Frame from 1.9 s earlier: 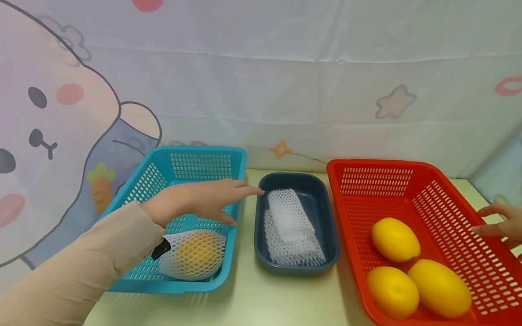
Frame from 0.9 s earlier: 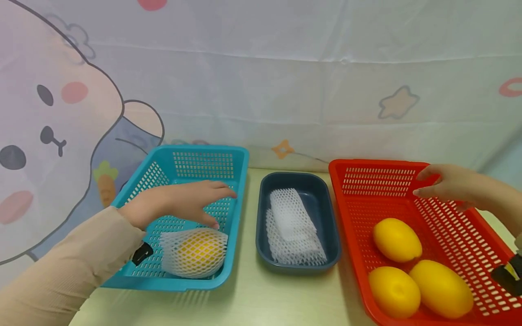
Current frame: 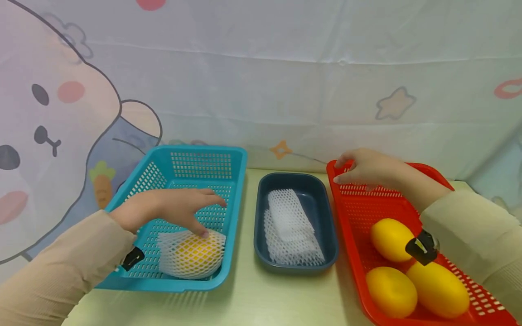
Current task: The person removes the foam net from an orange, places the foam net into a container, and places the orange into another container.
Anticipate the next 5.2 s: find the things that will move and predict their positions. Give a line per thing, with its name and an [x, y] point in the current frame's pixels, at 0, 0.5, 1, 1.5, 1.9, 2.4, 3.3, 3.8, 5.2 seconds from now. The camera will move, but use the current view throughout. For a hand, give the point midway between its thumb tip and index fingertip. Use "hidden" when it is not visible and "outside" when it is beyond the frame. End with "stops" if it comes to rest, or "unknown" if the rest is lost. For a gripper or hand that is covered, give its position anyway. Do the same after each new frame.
left hand: [220, 218] [220, 223] [221, 232] [219, 239] [219, 242] [217, 246] [217, 251] [215, 253] [204, 259]
right hand: [329, 175] [296, 180] [264, 189] [243, 204] [235, 208] [229, 212] stops

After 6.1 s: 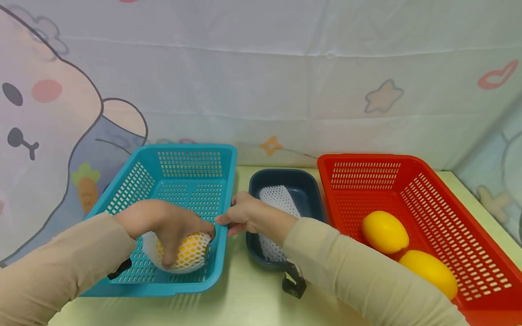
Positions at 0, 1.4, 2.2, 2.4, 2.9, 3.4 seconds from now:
yellow-orange citrus fruit: [182, 248] [189, 233] [204, 228] [206, 226] [223, 216] [249, 200]
white foam net sleeve: [176, 248] [183, 233] [196, 229] [198, 226] [216, 216] [244, 202]
left hand: [194, 249] [198, 236] [214, 227] [220, 225] [238, 212] [254, 200]
right hand: [219, 215] [220, 214] [232, 205] [235, 201] [245, 194] [260, 182]

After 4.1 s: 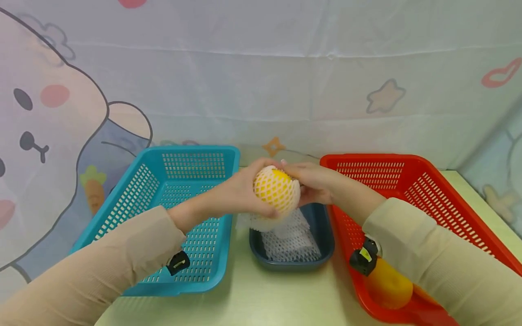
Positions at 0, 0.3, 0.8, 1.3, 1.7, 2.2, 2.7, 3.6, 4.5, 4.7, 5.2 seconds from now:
yellow-orange citrus fruit: [275, 190] [279, 193] [283, 193] [289, 193] [289, 186] stops
white foam net sleeve: [271, 199] [276, 202] [281, 202] [287, 201] [288, 193] [289, 190] [287, 188] [288, 186] [288, 185] [287, 177] [287, 174]
left hand: [278, 188] [280, 188] [282, 185] [286, 181] [288, 176] [294, 180] [294, 176] [293, 174] [291, 169] [289, 165] [290, 164]
right hand: [274, 172] [272, 168] [269, 184] [274, 182] [276, 173] [277, 171] [277, 166] [279, 160] [278, 158] [279, 151] [276, 159]

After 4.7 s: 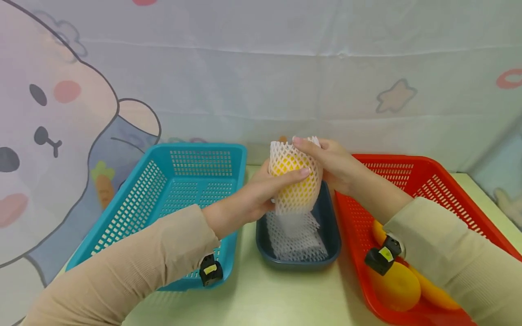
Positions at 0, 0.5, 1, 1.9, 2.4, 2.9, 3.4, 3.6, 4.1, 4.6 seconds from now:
white foam net sleeve: [295, 177] [296, 173] [296, 172] [297, 170] [297, 169] [301, 162] [302, 160] [301, 158] [302, 156] [295, 151]
right hand: [288, 150] [284, 158] [286, 156] [285, 156] [289, 162] [294, 153] [295, 151] [296, 149] [299, 143] [286, 152]

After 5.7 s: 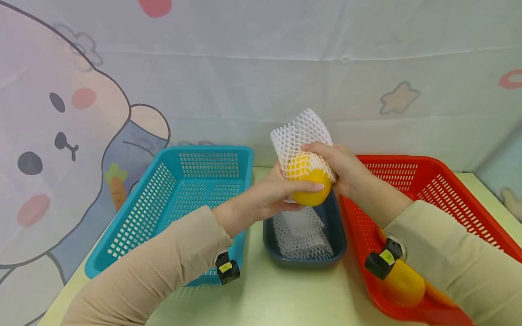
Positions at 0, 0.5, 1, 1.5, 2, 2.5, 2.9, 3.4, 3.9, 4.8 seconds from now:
white foam net sleeve: [303, 148] [304, 145] [291, 144] [292, 142] [294, 138] [288, 135] [289, 140] [294, 132] [299, 130] [323, 124]
left hand: [310, 170] [313, 175] [311, 175] [311, 175] [312, 175] [312, 174] [314, 175] [315, 173] [313, 173] [312, 182]
right hand: [299, 149] [301, 144] [295, 153] [295, 148] [299, 142] [294, 143] [291, 155] [298, 146] [301, 143] [319, 136]

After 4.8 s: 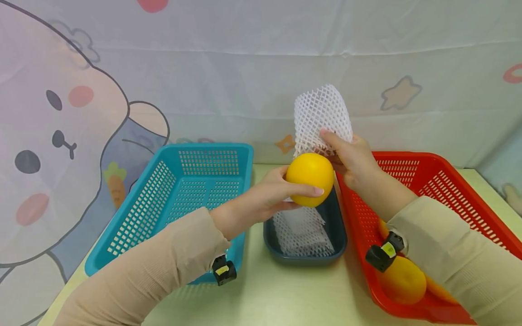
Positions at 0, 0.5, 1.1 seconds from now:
white foam net sleeve: [322, 120] [326, 131] [333, 169]
left hand: [311, 179] [308, 176] [306, 170]
right hand: [319, 133] [321, 143] [308, 172]

